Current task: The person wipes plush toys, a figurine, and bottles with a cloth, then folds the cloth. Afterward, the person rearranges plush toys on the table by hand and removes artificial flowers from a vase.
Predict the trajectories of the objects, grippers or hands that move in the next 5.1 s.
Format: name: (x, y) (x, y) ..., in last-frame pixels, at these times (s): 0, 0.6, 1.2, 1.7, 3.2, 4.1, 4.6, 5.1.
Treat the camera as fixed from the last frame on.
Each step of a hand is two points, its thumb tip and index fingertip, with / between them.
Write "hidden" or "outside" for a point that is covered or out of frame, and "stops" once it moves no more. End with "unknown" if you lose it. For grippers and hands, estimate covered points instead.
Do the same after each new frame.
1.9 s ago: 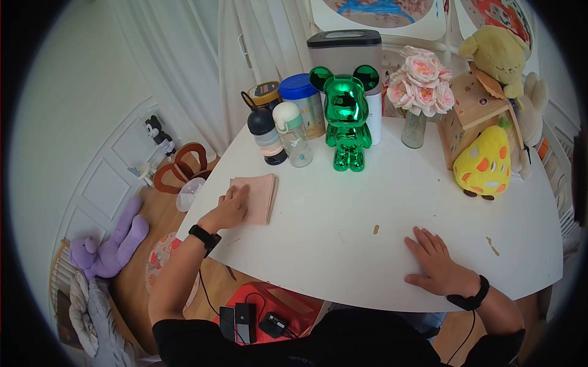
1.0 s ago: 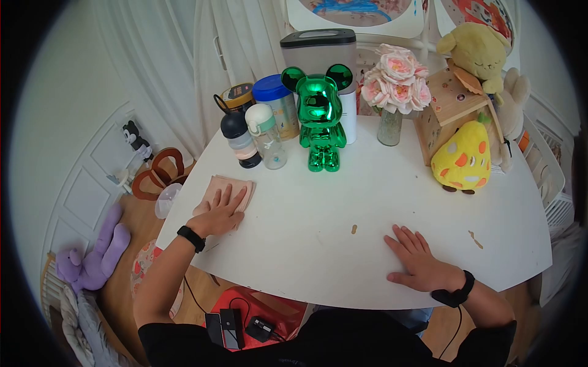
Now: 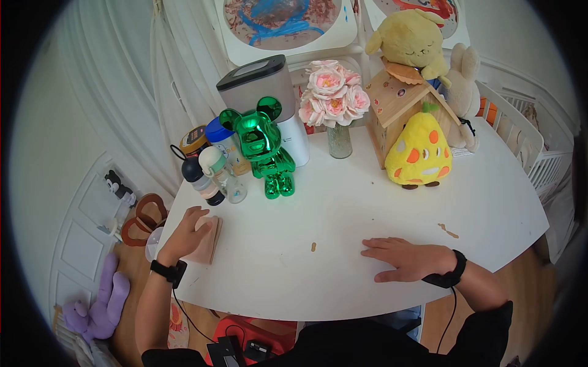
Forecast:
yellow dog plush: (411, 45) (411, 45) (411, 45) (416, 46) (490, 201) stops
yellow spotted pear plush: (419, 153) (419, 153) (419, 153) (419, 153) (406, 153) (441, 198) (445, 193) (445, 193)
white rabbit plush: (463, 96) (463, 96) (463, 96) (463, 96) (459, 92) (501, 156) stops
left hand: (207, 225)/(209, 209) (365, 237)/(366, 226) (341, 247)/(347, 215) (342, 254)/(352, 219) (393, 169)/(383, 150) (418, 172)/(407, 173) (254, 178)/(246, 170) (197, 185)/(181, 166)
right hand: (374, 281)/(361, 251) (371, 269)/(373, 249) (419, 41)/(425, 4) (440, 29)/(445, 27) (455, 97)/(465, 86) (484, 101)/(484, 93) (366, 198)/(359, 175) (240, 169)/(245, 147)

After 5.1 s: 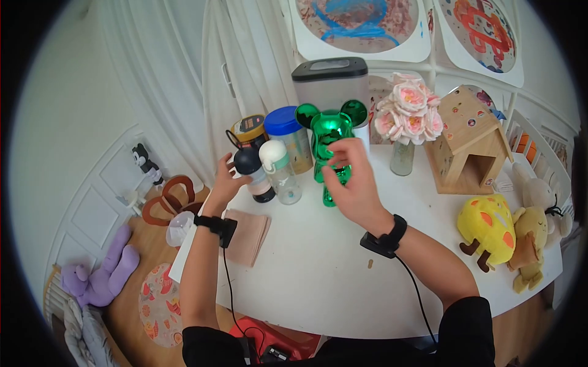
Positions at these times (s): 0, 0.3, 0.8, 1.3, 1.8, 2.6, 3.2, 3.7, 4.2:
clear bottle with white and mint lid: (279, 172) (277, 170) (269, 212) (264, 234) (264, 234) (258, 229) (270, 233) stops
shiny green bear figurine: (333, 145) (333, 145) (333, 145) (333, 145) (333, 145) (299, 166) (295, 172) stops
bunch of pink artificial flowers: (407, 112) (407, 112) (407, 112) (407, 112) (407, 112) (407, 112) (407, 112) (404, 124) (370, 155)
clear glass vase: (401, 158) (401, 158) (401, 158) (401, 158) (401, 158) (401, 158) (401, 158) (399, 172) (376, 217)
folded pink cloth: (246, 237) (246, 237) (246, 237) (240, 245) stops
left hand: (250, 178)/(232, 155) (256, 176)/(237, 157) (247, 186)/(234, 161) (250, 242)/(252, 215) (250, 243)/(248, 219) (271, 242)/(250, 213) (221, 271)/(170, 245) (398, 194)/(374, 166) (379, 180)/(375, 160)
right hand: (323, 174)/(332, 151) (265, 172)/(273, 134) (265, 213)/(254, 177) (277, 234)/(251, 191) (347, 148)/(360, 124) (291, 173)/(310, 139) (384, 105)/(404, 67) (407, 122)/(412, 100) (440, 147)/(431, 136)

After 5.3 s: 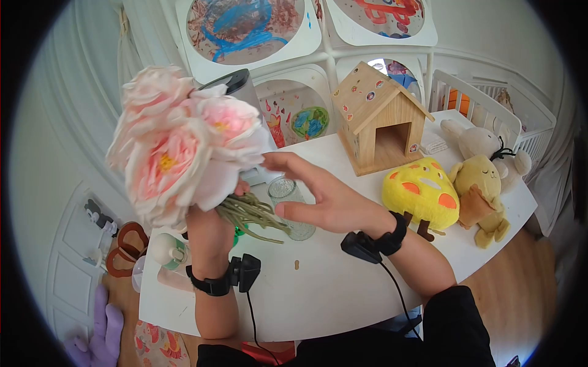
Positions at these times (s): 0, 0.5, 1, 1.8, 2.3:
bunch of pink artificial flowers: (191, 151) (244, 128) (208, 149) (270, 206) (270, 202)
clear glass vase: (291, 207) (291, 207) (291, 207) (334, 170) (337, 170)
left hand: (205, 177)/(220, 168) (260, 185)/(245, 150) (197, 190)/(197, 166) (268, 214)/(272, 204) (269, 218)/(273, 210)
right hand: (276, 218)/(268, 157) (274, 197)/(280, 187) (270, 212)/(253, 174) (325, 167)/(330, 137) (306, 234)/(304, 213)

